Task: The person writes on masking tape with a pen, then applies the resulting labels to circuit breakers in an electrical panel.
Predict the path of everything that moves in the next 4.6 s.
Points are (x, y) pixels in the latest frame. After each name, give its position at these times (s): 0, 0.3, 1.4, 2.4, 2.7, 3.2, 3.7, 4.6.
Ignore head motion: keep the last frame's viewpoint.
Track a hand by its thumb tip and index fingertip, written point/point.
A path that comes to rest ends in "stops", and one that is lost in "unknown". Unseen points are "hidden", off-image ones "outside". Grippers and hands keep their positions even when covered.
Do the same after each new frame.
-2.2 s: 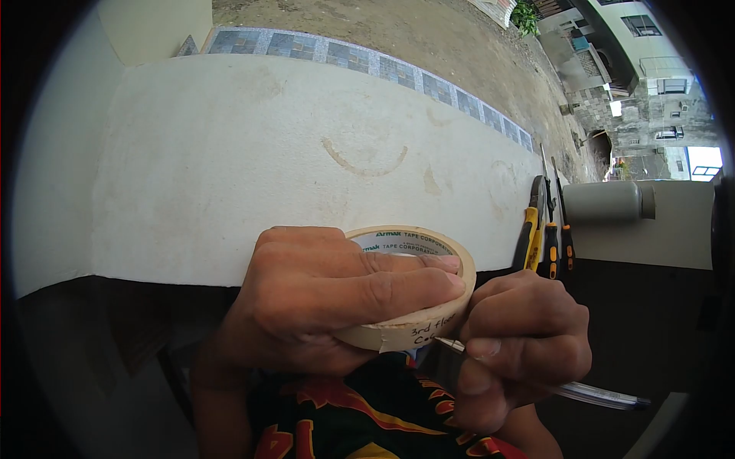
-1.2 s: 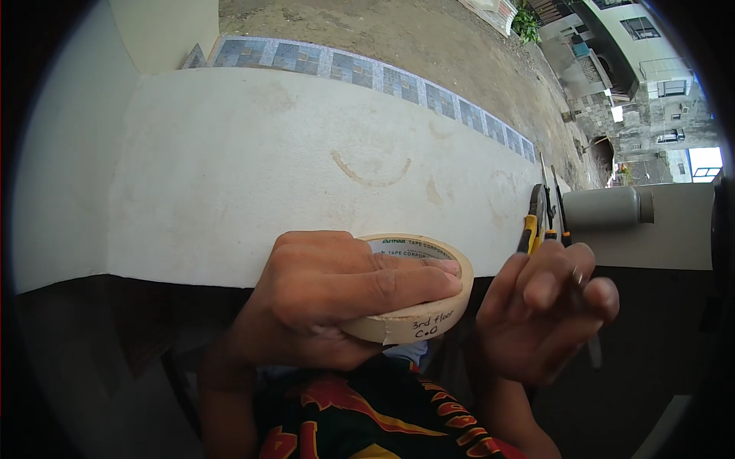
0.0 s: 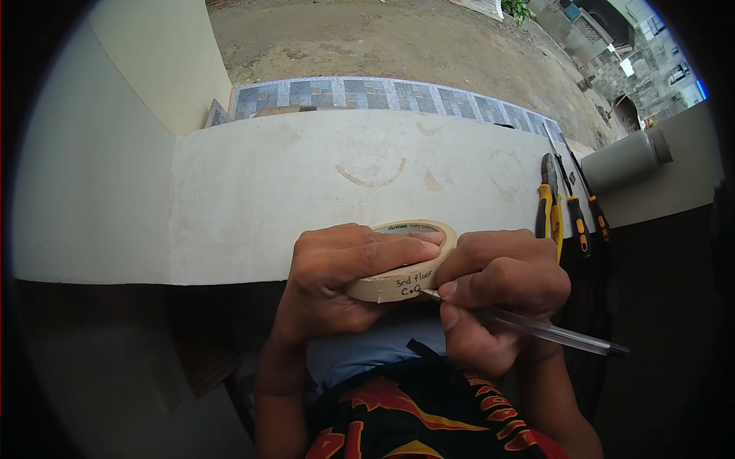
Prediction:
beige masking tape roll: (401, 260) (400, 260) (485, 237) (492, 223) (488, 217) (484, 193) (488, 193) (495, 193)
clear ballpoint pen: (525, 325) (523, 324) (508, 314) (515, 275) (508, 257) (482, 236) (462, 211) (450, 264)
handwritten masking tape label: (408, 287) (407, 287) (460, 274) (461, 239) (453, 232) (427, 208) (434, 184) hidden
left hand: (416, 291)/(433, 247) (420, 293)/(433, 248) (452, 272)/(439, 249) (442, 239)/(429, 244) (431, 232)/(430, 237) (398, 204)/(401, 204) (452, 212)/(407, 144) (438, 187)/(417, 180)
right hand: (449, 304)/(461, 302) (450, 299)/(459, 298) (462, 290)/(494, 275) (488, 252)/(487, 218) (484, 242)/(471, 216) (469, 211)/(460, 199) (458, 188)/(453, 177) (455, 207)/(455, 199)

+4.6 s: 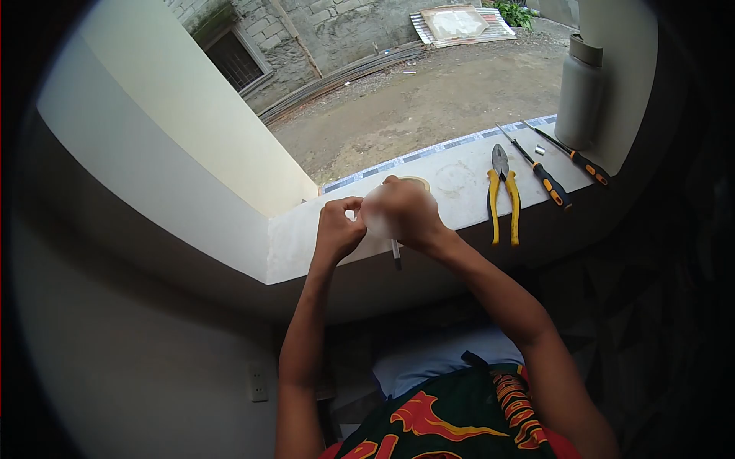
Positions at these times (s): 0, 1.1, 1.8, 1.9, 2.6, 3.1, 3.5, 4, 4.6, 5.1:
clear ballpoint pen: (395, 244) (425, 195) hidden hidden hidden hidden hidden hidden hidden hidden
left hand: (369, 204)/(367, 206) (336, 210)/(370, 211) unknown
right hand: (379, 210)/(380, 207) (417, 169)/(407, 151) unknown

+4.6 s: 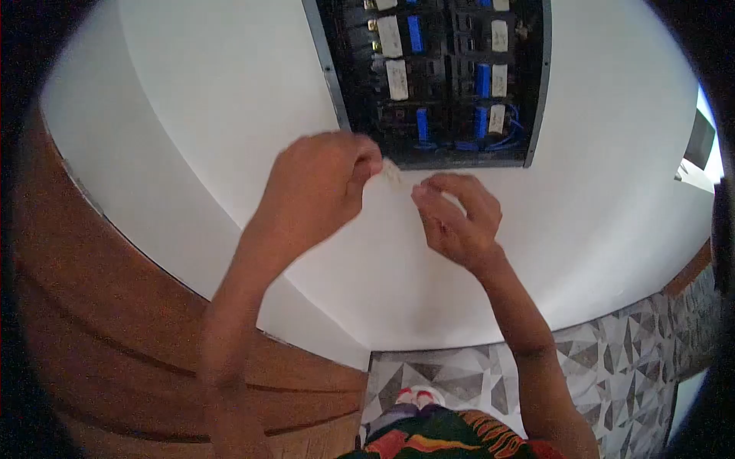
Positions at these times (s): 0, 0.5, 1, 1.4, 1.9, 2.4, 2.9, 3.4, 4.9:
handwritten masking tape label: (392, 172) (399, 151) (397, 129) (402, 125) (406, 123) (407, 121) (407, 121) (406, 120) (413, 119)
left hand: (367, 166)/(363, 163) (382, 135)/(375, 133) (384, 115)/(381, 111) (389, 112)/(385, 102) (397, 107)/(393, 98) (398, 110)/(390, 99) (397, 108)/(391, 99) (396, 106)/(392, 99) (396, 102)/(398, 91)
right hand: (419, 197)/(417, 194) (417, 177)/(407, 165) (410, 160)/(401, 143) (411, 156)/(404, 136) (411, 146)/(406, 134) (415, 146)/(410, 133) (412, 146)/(407, 133) (412, 147)/(407, 132) (412, 151)/(414, 139)

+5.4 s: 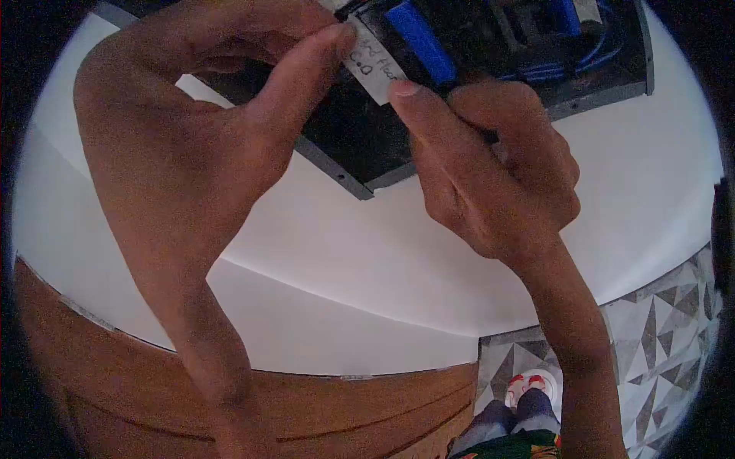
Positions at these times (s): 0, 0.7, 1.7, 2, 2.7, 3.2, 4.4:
handwritten masking tape label: (372, 62) (377, 59) (371, 77) (367, 78) (359, 79) (353, 78) (344, 78)
right hand: (419, 124)/(378, 98) (426, 126)/(387, 96) (420, 133)/(384, 110) (419, 136)/(389, 107) (450, 159)/(386, 101) (437, 177)/(380, 120) (575, 371)/(579, 360)

